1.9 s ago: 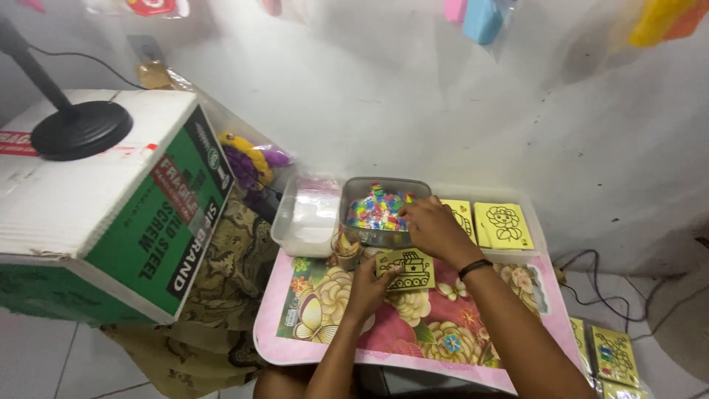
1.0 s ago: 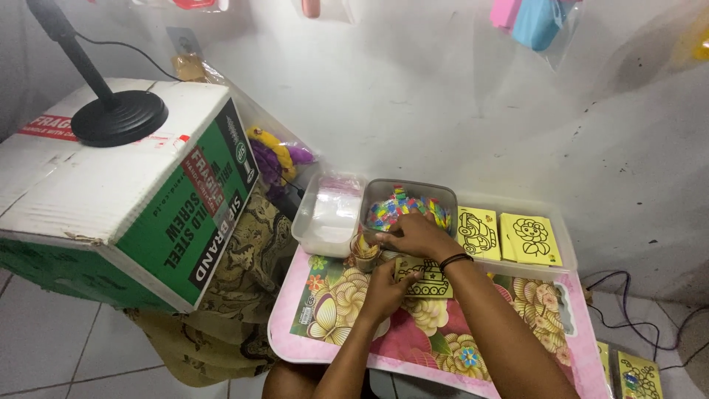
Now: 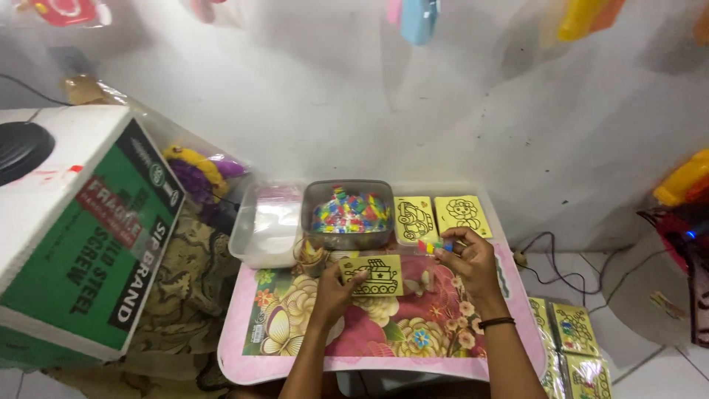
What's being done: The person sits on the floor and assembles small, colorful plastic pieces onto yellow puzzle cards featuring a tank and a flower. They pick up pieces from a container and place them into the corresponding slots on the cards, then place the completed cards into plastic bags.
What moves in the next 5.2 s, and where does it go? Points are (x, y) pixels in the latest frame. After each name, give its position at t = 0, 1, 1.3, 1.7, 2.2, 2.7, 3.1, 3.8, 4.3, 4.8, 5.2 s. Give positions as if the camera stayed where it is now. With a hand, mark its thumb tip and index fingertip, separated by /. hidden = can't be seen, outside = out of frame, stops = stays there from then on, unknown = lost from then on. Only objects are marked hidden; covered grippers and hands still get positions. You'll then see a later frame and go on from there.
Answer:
yellow tank card in clear plastic sleeve: (374, 276) (376, 279) (378, 282) (378, 286) (380, 294) (379, 290) (385, 294) (390, 296) (392, 298) stops
small clear packet of colorful pieces: (433, 246) (422, 269) (407, 267) (391, 272) (388, 282) (390, 279) (383, 279) (383, 281) stops
left hand: (367, 274)/(364, 273) (372, 277)/(367, 278) (373, 281)/(369, 280) (373, 285)/(369, 282) (375, 287)/(372, 284) (376, 285)/(374, 283) (375, 281)/(376, 290) (382, 285)/(370, 303) (380, 282)/(358, 303) (382, 290)/(359, 306) (384, 295)/(364, 308)
right hand: (437, 252)/(444, 236) (420, 275)/(429, 246) (405, 273)/(420, 250) (405, 286)/(405, 268) (392, 292)/(399, 282) (404, 287)/(402, 274) (398, 282)/(399, 276) (399, 284)/(399, 280) (400, 288)/(397, 279) (399, 289)/(396, 285) (397, 291)/(397, 286)

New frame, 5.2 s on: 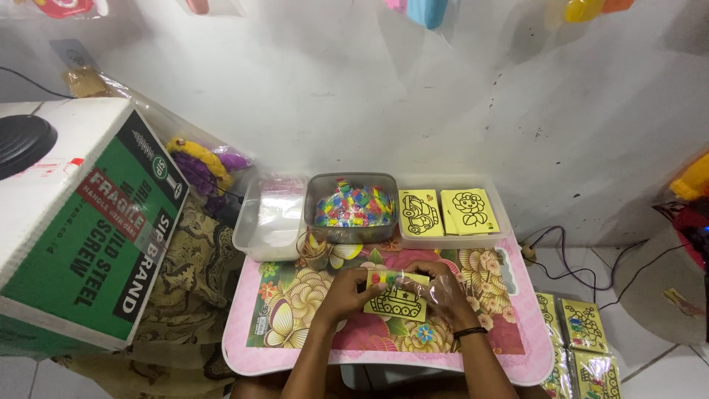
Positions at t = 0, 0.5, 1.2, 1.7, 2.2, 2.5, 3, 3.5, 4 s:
yellow tank card in clear plastic sleeve: (397, 295) (397, 293) (393, 288) (384, 273) (386, 273) (385, 273) (383, 271) (381, 268) (378, 266)
small clear packet of colorful pieces: (385, 278) (387, 276) (383, 272) (372, 260) (373, 260) (373, 258) (370, 258) (367, 254) (365, 253)
left hand: (386, 287)/(366, 300) (385, 283)/(362, 300) (378, 278)/(367, 297) (370, 263)/(367, 284) (371, 262)/(374, 281) (371, 262)/(365, 286) (368, 261)/(365, 283) (365, 259)/(366, 279) (361, 260)/(365, 273)
right hand: (399, 284)/(399, 279) (400, 282)/(402, 280) (407, 268)/(409, 273) (432, 256)/(426, 263) (437, 250)/(432, 257) (438, 250)/(427, 258) (447, 246)/(430, 259) (466, 246)/(446, 252) (467, 247)/(452, 257)

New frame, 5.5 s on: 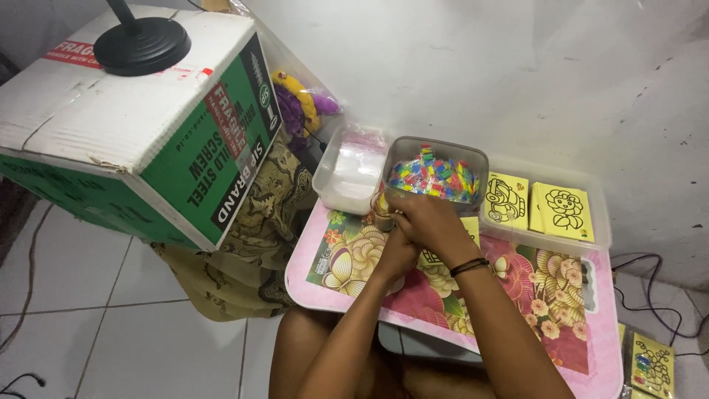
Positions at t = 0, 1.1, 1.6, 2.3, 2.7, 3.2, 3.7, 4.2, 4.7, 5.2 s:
yellow tank card in clear plastic sleeve: (456, 238) (450, 250) (448, 248) (461, 246) (458, 242) (460, 243) (459, 243) (461, 243) (444, 250) (448, 251)
small wooden stick: hidden hidden hidden hidden hidden hidden hidden hidden (400, 207) (537, 237)
left hand: (419, 247)/(431, 238) (436, 235)/(429, 258) (437, 236)/(431, 255) (432, 238)/(435, 246) (422, 240)/(419, 214) (394, 247)/(390, 234) (412, 242)/(404, 239) (427, 241)/(414, 251) (430, 238)/(419, 255) (438, 242)/(430, 256)
right hand: (398, 216)/(390, 209) (527, 259)/(529, 259) (520, 268)/(520, 263) (398, 209)/(396, 204) (387, 225)/(392, 222) (394, 223)/(390, 218) (392, 225)/(392, 221) (397, 224)/(393, 222) (402, 208)/(399, 207) (546, 229)/(547, 230)

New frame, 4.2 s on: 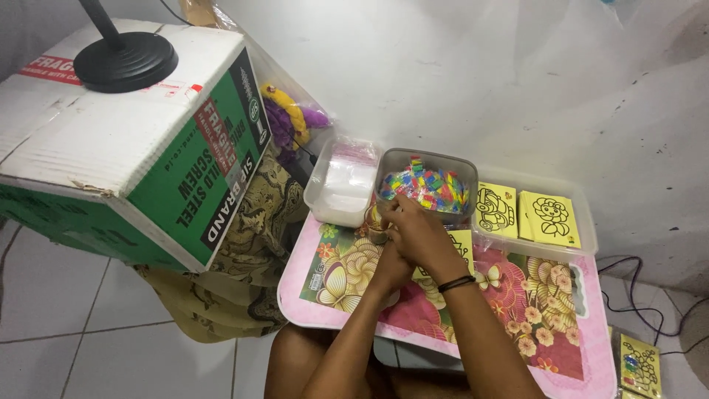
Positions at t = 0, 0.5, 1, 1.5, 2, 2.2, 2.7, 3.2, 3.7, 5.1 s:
yellow tank card in clear plastic sleeve: (453, 252) (437, 259) (441, 259) (442, 259) (441, 260) (441, 261) (446, 263) stops
small wooden stick: hidden (392, 217) (526, 243) (536, 274) (537, 276) (540, 277) (524, 273) (528, 276) (527, 277) (535, 271)
left hand: (420, 250)/(407, 261) (423, 247)/(413, 265) (430, 251)/(423, 265) (427, 248)/(425, 267) (427, 248)/(427, 266) (429, 248)/(424, 268) (434, 249)/(426, 272) stops
right hand: (390, 234)/(386, 232) (394, 218)/(391, 217) (535, 236)/(536, 237) (525, 272)/(534, 257) (530, 278)/(533, 273) (534, 274)/(533, 270) (520, 283)/(519, 272) (522, 279)/(519, 272) (522, 281)/(523, 282) (534, 289)/(528, 272)

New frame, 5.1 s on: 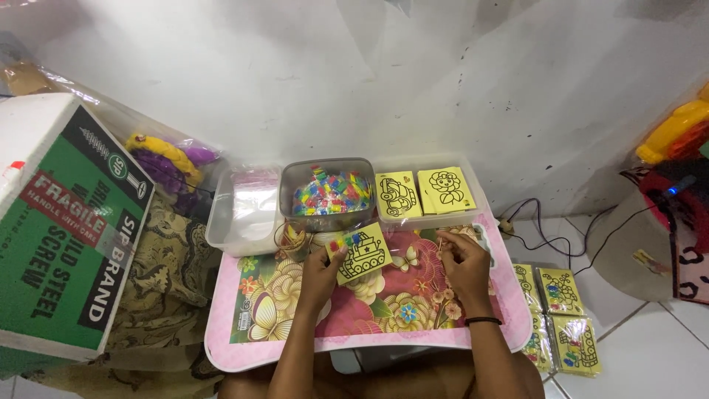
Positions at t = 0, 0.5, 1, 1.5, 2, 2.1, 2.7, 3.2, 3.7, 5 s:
yellow tank card in clear plastic sleeve: (360, 253) (359, 252) (360, 256) (361, 259) (360, 259) (360, 259) (380, 266) (378, 265) stops
small clear packet of colorful pieces: (346, 242) (344, 241) (347, 244) (347, 246) (346, 245) (345, 245) (367, 252) (368, 259) (364, 258) (362, 257)
small wooden stick: (442, 233) (448, 233) (443, 239) (423, 243) hidden hidden hidden hidden hidden hidden
left hand: (344, 245)/(344, 270) (343, 245)/(343, 270) (343, 247)/(347, 266) (344, 250)/(345, 265) (342, 250)/(345, 264) (342, 250)/(345, 263) (363, 257)/(371, 264) (373, 270)/(370, 266) (369, 266)/(367, 259) (367, 264)/(367, 259)
right hand: (445, 249)/(437, 236) (448, 237)/(443, 236) (439, 246)/(450, 231) (428, 246)/(427, 241) (425, 239)/(423, 234) (428, 239)/(426, 235) (391, 270)/(392, 263) (394, 265)/(394, 258) (401, 252)/(398, 255) (411, 247)/(400, 243)

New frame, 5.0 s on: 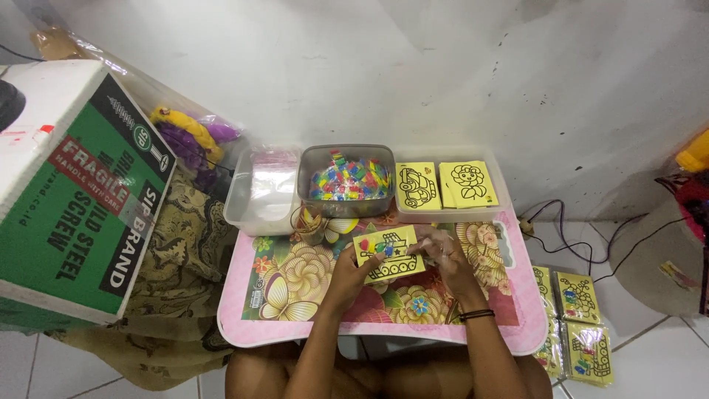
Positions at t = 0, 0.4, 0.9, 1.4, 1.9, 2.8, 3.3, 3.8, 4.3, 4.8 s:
yellow tank card in clear plastic sleeve: (389, 254) (382, 242) (404, 250) (400, 255) (397, 257) (396, 258) (399, 262) (399, 268) (398, 275) (400, 275)
small clear packet of colorful pieces: (377, 248) (371, 237) (400, 256) (394, 262) (393, 265) (392, 266) (396, 271) (396, 277) (395, 284) (396, 284)
left hand: (382, 256)/(381, 251) (374, 247)/(376, 245) (385, 259)/(390, 240) (382, 255)/(385, 241) (384, 253)/(388, 241) (373, 239)/(374, 217) (370, 240)/(373, 238) (373, 241)/(381, 242) (375, 240)/(380, 258) (367, 235)/(375, 249)
right hand: (428, 242)/(416, 237) (456, 249)/(442, 210) (419, 243)/(452, 200) (420, 249)/(441, 205) (419, 251)/(432, 210) (415, 250)/(420, 215) (416, 248)/(417, 235) (419, 244)/(418, 241) (416, 246)/(416, 243) (420, 244)/(418, 247)

